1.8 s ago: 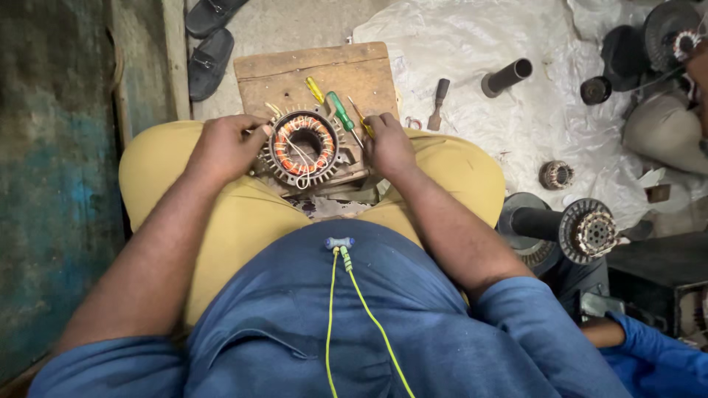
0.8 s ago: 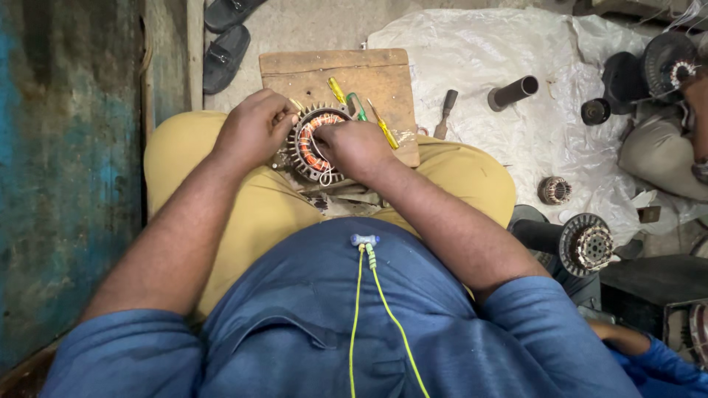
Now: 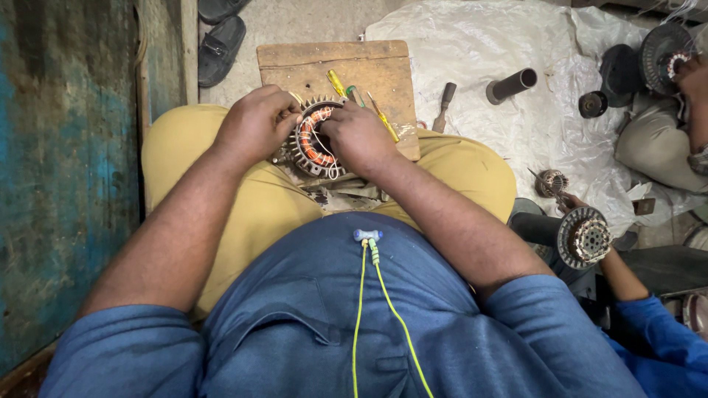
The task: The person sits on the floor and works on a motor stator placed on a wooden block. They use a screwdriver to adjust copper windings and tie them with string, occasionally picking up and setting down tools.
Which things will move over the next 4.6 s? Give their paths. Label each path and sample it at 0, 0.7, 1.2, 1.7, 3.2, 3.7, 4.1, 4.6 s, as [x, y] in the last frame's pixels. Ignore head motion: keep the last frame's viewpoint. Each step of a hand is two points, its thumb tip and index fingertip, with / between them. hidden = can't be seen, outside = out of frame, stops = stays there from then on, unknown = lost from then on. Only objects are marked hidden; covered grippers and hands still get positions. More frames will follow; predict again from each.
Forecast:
small yellow-handled screwdriver: [384, 118] [384, 118] [384, 118] [384, 118] [362, 139] [347, 138] stops
right hand: [336, 139]/[330, 136] [336, 144]/[320, 134] [335, 144]/[324, 137] [332, 142]/[328, 137] [363, 147]/[355, 135] [350, 148]/[349, 133] stops

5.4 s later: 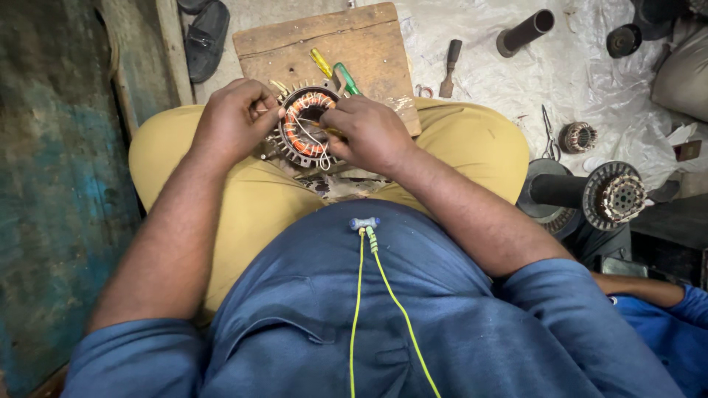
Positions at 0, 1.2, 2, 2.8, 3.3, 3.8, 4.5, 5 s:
right hand: [333, 139]/[328, 125] [324, 138]/[324, 126] [328, 142]/[328, 131] [328, 140]/[332, 130] [332, 142]/[333, 132] [332, 143]/[331, 132] [344, 141]/[344, 126] [343, 138]/[344, 127]

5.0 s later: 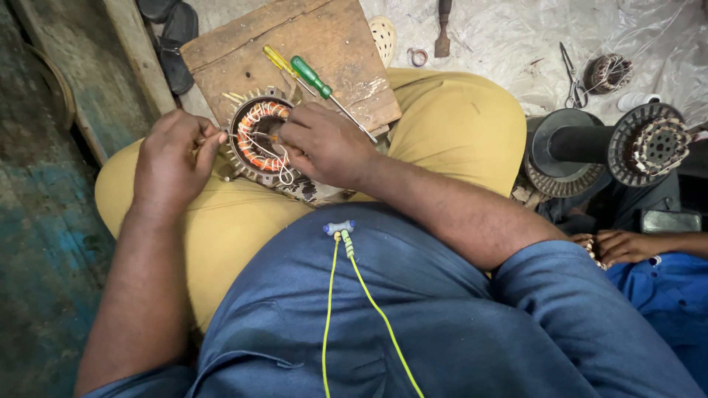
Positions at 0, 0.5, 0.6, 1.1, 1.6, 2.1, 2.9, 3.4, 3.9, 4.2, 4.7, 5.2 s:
small yellow-handled screwdriver: [277, 139] [273, 139] [272, 139] [273, 141] [273, 140] [289, 142] [287, 144] [288, 142] [286, 144] [281, 138] [276, 143] [286, 150]
left hand: [223, 136]/[206, 134] [221, 137]/[209, 133] [222, 140]/[210, 134] [217, 127]/[208, 123] [203, 149]/[191, 143] [232, 151]/[213, 117] [234, 151]/[231, 135] [235, 150]/[230, 145] [236, 148]/[227, 144] [235, 144]/[224, 128] [232, 140]/[224, 136] [233, 143]/[223, 141]

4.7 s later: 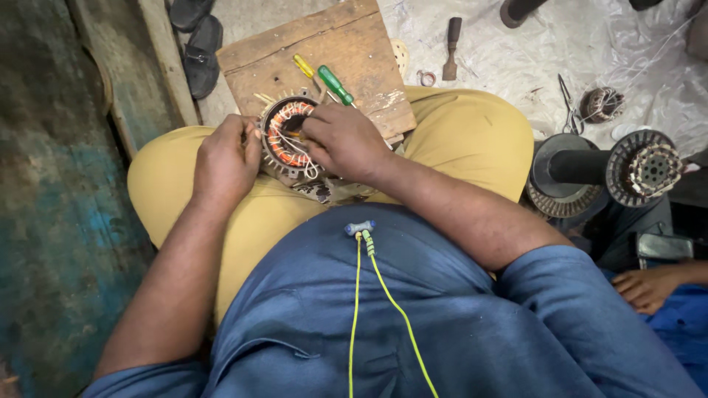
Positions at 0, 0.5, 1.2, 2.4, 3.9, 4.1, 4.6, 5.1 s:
small yellow-handled screwdriver: [299, 136] [303, 145] [297, 149] [360, 109] hidden hidden hidden hidden
white binding string: [293, 147] [293, 152] [292, 153] [302, 162] [309, 184] stops
left hand: [257, 131]/[249, 128] [257, 135]/[247, 132] [255, 131]/[246, 129] [261, 147]/[256, 142] [274, 144]/[272, 146] [275, 144]/[273, 144] [271, 140]/[270, 141] [270, 138]/[270, 140]
right hand: [311, 147]/[312, 137] [312, 152]/[311, 140] [304, 152]/[305, 142] [376, 108]/[377, 96] [284, 162]/[271, 151] [285, 159]/[272, 151] stops

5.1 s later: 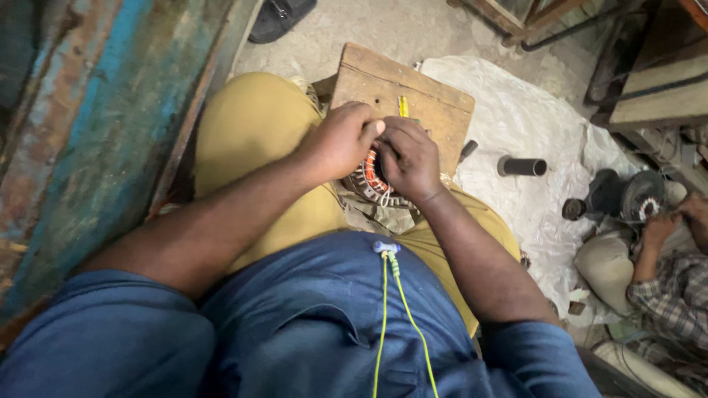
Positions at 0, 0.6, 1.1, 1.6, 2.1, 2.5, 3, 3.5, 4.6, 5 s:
small yellow-handled screwdriver: hidden [419, 144] [419, 144] [419, 144] [425, 150] [460, 151] [402, 158] [400, 158] [392, 150] [406, 160]
white binding string: [382, 184] [374, 160] [384, 156] [395, 132] [398, 133] [397, 127] stops
left hand: [381, 125]/[371, 125] [365, 115]/[355, 124] [370, 119]/[358, 117] [365, 114]/[354, 118] [365, 109]/[358, 115] [361, 105]/[356, 112] stops
right hand: [379, 144]/[380, 133] [379, 169]/[389, 153] [378, 160]/[383, 153] [449, 147]/[451, 136] [423, 162]/[429, 150] [458, 158]/[465, 142] [402, 171]/[411, 159] [400, 170]/[408, 159] [396, 166]/[399, 153] [404, 169]/[410, 159]

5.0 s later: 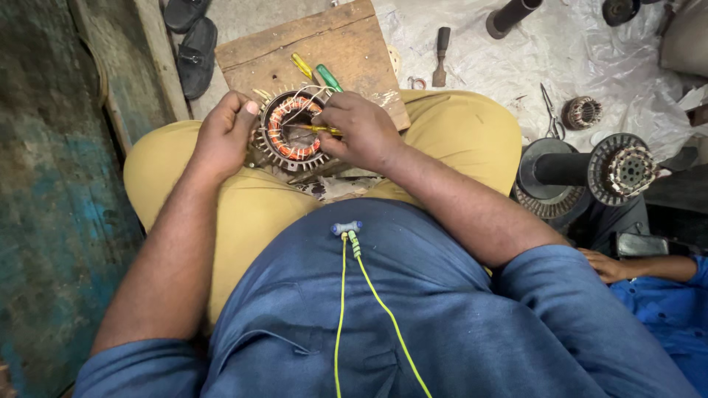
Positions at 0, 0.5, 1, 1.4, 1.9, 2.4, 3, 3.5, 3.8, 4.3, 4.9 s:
small yellow-handled screwdriver: [320, 128] [315, 130] [306, 130] [310, 130] [301, 131] [307, 97] [245, 113] [240, 121] [245, 124] [264, 106] [245, 132]
white binding string: [302, 102] [303, 104] [299, 104] [301, 102] [302, 104] [296, 114] [262, 132] [269, 128] [272, 126] [279, 122] [281, 127]
left hand: [254, 107]/[256, 117] [258, 106]/[260, 115] [265, 107]/[258, 113] [274, 110]/[262, 110] [274, 111]/[260, 110] [269, 113]/[259, 116] [258, 107]/[259, 112] [265, 108]/[265, 118] [266, 113]/[265, 120] [269, 108]/[271, 113] [268, 104]/[272, 109]
right hand: [321, 138]/[321, 125] [315, 138]/[308, 123] [311, 139]/[303, 126] [306, 140]/[307, 126] [306, 141]/[304, 128] [314, 101]/[314, 85] [266, 124]/[267, 106] [273, 132]/[264, 112] [275, 133]/[270, 111] [301, 106]/[294, 80] [295, 125]/[279, 116]

